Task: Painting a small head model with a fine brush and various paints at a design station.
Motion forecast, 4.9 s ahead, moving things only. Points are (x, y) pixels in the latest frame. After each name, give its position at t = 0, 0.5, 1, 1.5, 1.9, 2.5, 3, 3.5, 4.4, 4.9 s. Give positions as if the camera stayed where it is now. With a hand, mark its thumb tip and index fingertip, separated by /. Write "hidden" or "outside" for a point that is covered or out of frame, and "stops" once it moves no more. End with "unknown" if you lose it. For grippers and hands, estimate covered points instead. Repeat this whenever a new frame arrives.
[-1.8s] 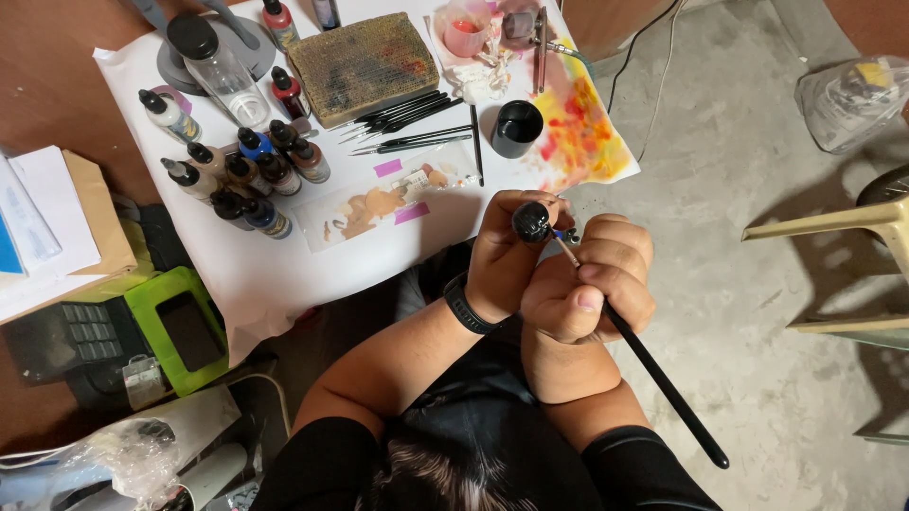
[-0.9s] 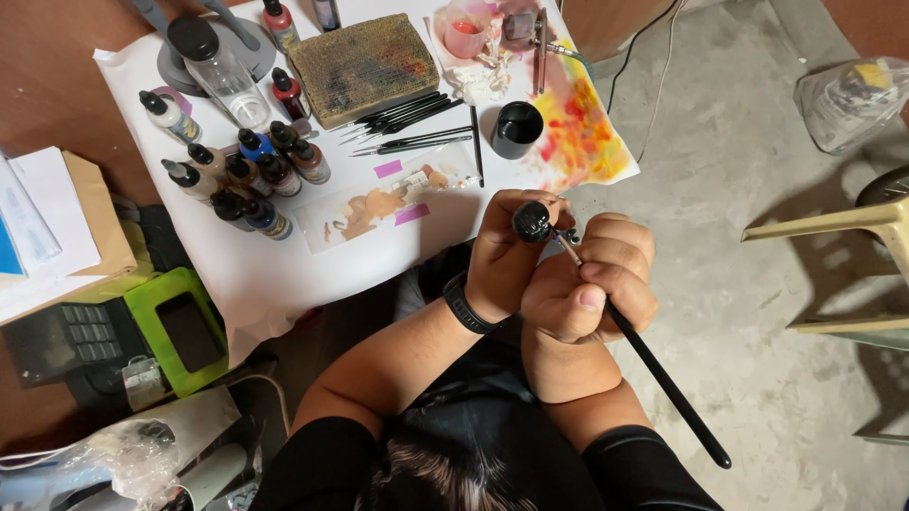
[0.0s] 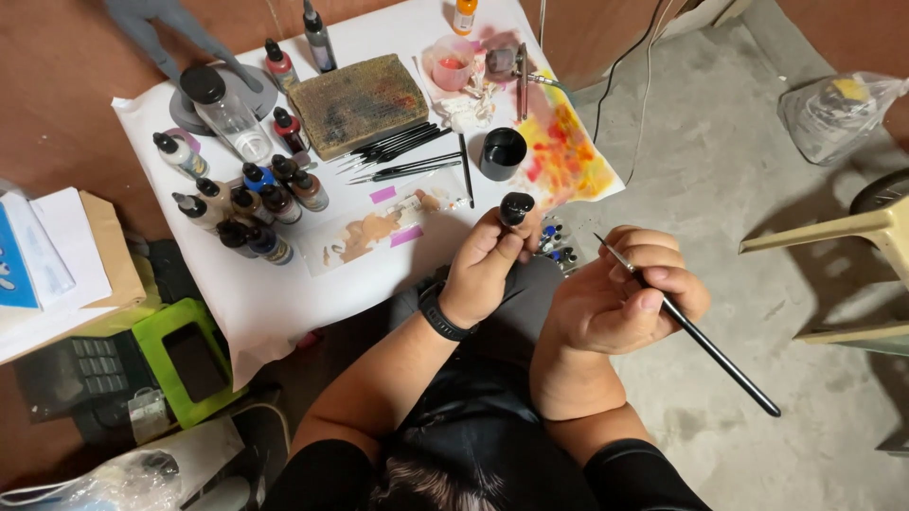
small head model with black hair: (517, 209) (524, 252) (526, 259) stops
long black fine paintbrush: (687, 325) (691, 296) (675, 302) (674, 298) (664, 305) (652, 319) stops
left hand: (521, 230)/(529, 239) (506, 260)/(523, 278) (509, 264)/(523, 286) (502, 267)/(505, 297) (503, 262)/(503, 297) (501, 264)/(510, 292) (500, 265)/(506, 293) (499, 266)/(513, 288) stops
right hand: (657, 296)/(647, 284) (631, 282)/(628, 273) (605, 287)/(602, 279) (602, 288)/(599, 282) (588, 292)/(584, 284) (575, 293)/(572, 288) stops

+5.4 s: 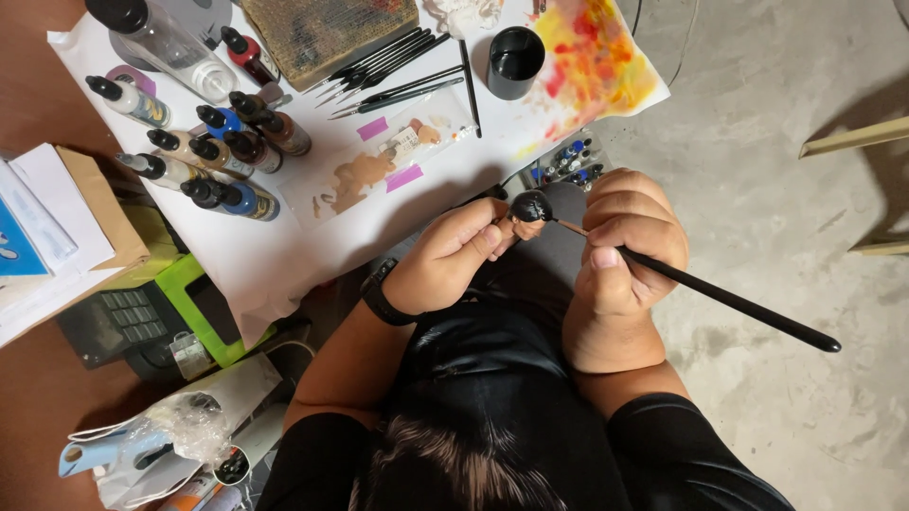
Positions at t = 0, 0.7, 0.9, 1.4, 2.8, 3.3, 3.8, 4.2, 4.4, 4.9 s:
small head model with black hair: (530, 212) (527, 209) (503, 203) (464, 185) (505, 208) stops
long black fine paintbrush: (693, 282) (703, 264) (682, 110) (542, 38) (666, 238) (662, 237) stops
left hand: (504, 221)/(517, 254) (502, 215)/(504, 249) (476, 218)/(512, 219) (441, 207)/(468, 207) (479, 216)/(482, 248) stops
right hand: (596, 252)/(592, 239) (625, 243)/(607, 227) (612, 98)/(614, 96) (532, 54)/(533, 43) (596, 229)/(600, 221) (592, 227)/(595, 219) stops

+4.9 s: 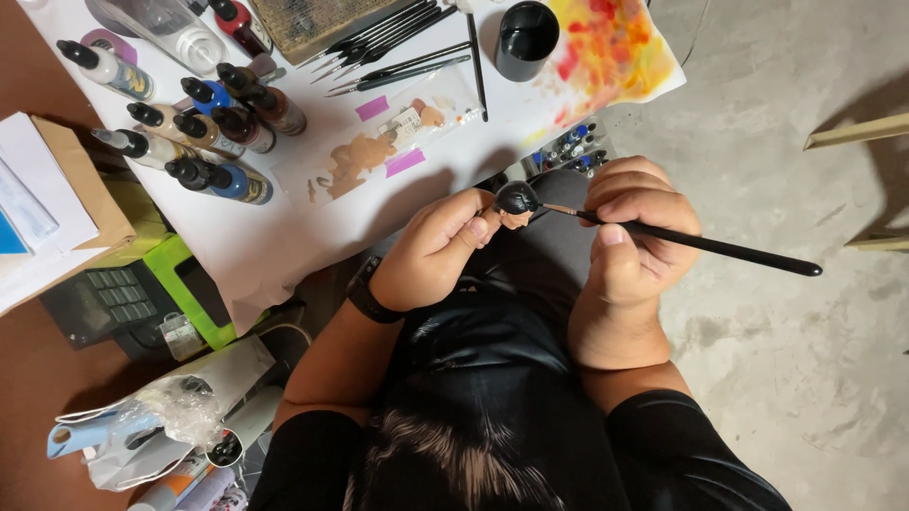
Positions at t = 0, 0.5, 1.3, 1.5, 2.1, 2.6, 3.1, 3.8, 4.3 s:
small head model with black hair: (517, 203) (518, 205) (518, 206) (520, 208) (521, 210) (517, 213) (523, 228) stops
long black fine paintbrush: (677, 237) (678, 236) (681, 235) (679, 235) (678, 236) (691, 241) (697, 253) stops
left hand: (484, 210)/(489, 241) (486, 211)/(490, 242) (490, 213)/(492, 247) (493, 212)/(492, 244) (489, 215)/(493, 244) (494, 223)/(512, 244) (502, 230)/(524, 245) stops
right hand: (603, 225)/(605, 217) (602, 225)/(606, 216) (609, 224)/(611, 216) (605, 223)/(608, 214) (604, 226)/(606, 218) (618, 227)/(619, 219) (612, 243)/(608, 236) (607, 244)/(603, 237) (612, 242)/(610, 234)

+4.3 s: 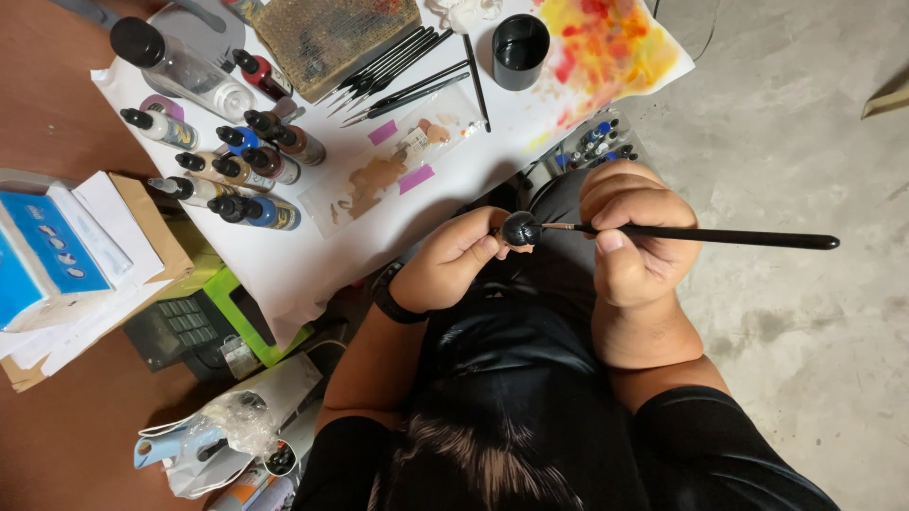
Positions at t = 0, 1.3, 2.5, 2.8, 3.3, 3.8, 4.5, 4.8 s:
small head model with black hair: (520, 230) (519, 213) (506, 171) stops
long black fine paintbrush: (685, 234) (662, 307) (621, 325) (617, 321) (618, 319) (615, 319) (618, 316) (622, 315)
left hand: (500, 234)/(524, 247) (513, 222)/(530, 211) (512, 176)/(521, 174) (510, 179)/(525, 182) stops
right hand: (599, 232)/(600, 224) (620, 301)/(611, 270) (557, 279)/(569, 254) (549, 272)/(562, 248) (552, 270)/(564, 247) (547, 268)/(558, 248) (554, 267)/(561, 248) (557, 269)/(566, 246)

